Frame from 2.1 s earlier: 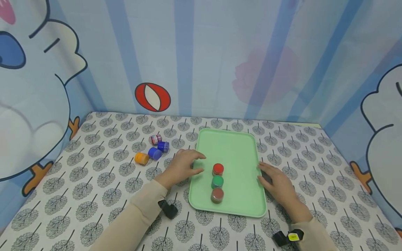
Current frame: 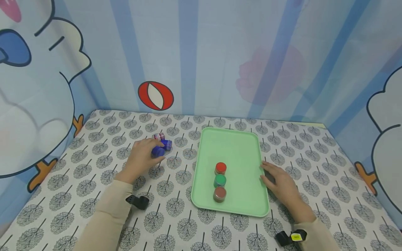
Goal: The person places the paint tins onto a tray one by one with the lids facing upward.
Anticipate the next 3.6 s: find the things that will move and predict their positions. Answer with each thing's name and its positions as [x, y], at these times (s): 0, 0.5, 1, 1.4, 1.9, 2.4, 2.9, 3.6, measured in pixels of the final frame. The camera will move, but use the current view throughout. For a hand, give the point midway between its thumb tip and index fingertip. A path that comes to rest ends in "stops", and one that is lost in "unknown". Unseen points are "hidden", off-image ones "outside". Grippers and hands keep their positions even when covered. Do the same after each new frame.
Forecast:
orange paint tin: [144, 156] [144, 156] [144, 156] [145, 156] [145, 156] [144, 158] [148, 158] [157, 157]
left hand: [167, 150] [156, 151] [153, 152] [151, 154] [151, 154] [151, 155] [155, 156] [163, 155]

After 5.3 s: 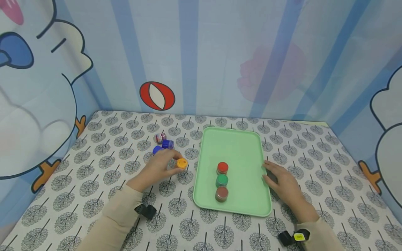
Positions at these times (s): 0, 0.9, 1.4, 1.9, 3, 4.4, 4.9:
orange paint tin: [182, 164] [192, 170] [201, 180] [205, 188] stops
left hand: [184, 162] [194, 168] [201, 177] [205, 184] [204, 183] [162, 153] [162, 152]

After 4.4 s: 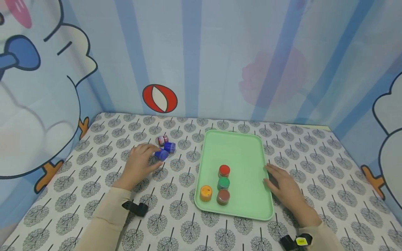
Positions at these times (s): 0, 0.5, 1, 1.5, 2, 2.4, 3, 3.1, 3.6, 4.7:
blue paint tin: [161, 155] [161, 155] [162, 155] [162, 156] [164, 156] [164, 155] [167, 154] [168, 155] [175, 157] [191, 166]
left hand: [164, 154] [164, 154] [165, 153] [166, 152] [168, 153] [168, 153] [171, 152] [172, 152] [179, 153] [193, 162]

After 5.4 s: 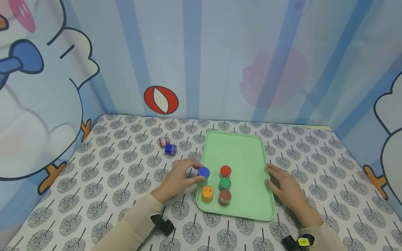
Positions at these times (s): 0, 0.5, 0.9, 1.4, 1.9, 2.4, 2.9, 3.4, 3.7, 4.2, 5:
left hand: [204, 170] [207, 171] [208, 172] [208, 173] [207, 172] [206, 171] [199, 164] [187, 157] [178, 152] [172, 146] [175, 148]

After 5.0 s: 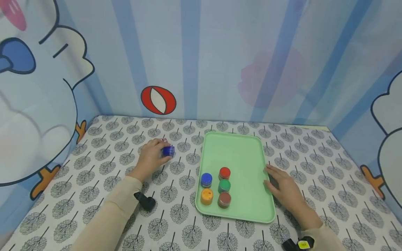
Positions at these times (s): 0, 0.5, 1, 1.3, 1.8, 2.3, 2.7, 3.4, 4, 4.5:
dark blue paint tin: [168, 151] [169, 150] [169, 150] [169, 150] [172, 151] [177, 153] [184, 154] [196, 159] [204, 163] [208, 166]
left hand: [173, 149] [173, 148] [175, 147] [175, 148] [177, 149] [181, 150] [186, 152] [196, 157] [203, 159] [206, 162]

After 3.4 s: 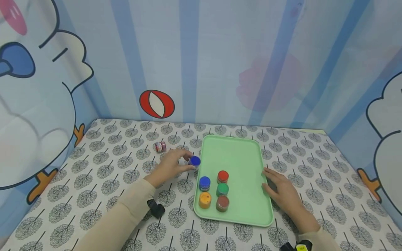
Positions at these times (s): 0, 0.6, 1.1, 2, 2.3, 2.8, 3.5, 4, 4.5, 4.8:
dark blue paint tin: [194, 162] [202, 166] [206, 169] stops
left hand: [195, 160] [201, 162] [205, 165] [205, 165] [203, 160] [191, 153] [173, 145] [167, 143] stops

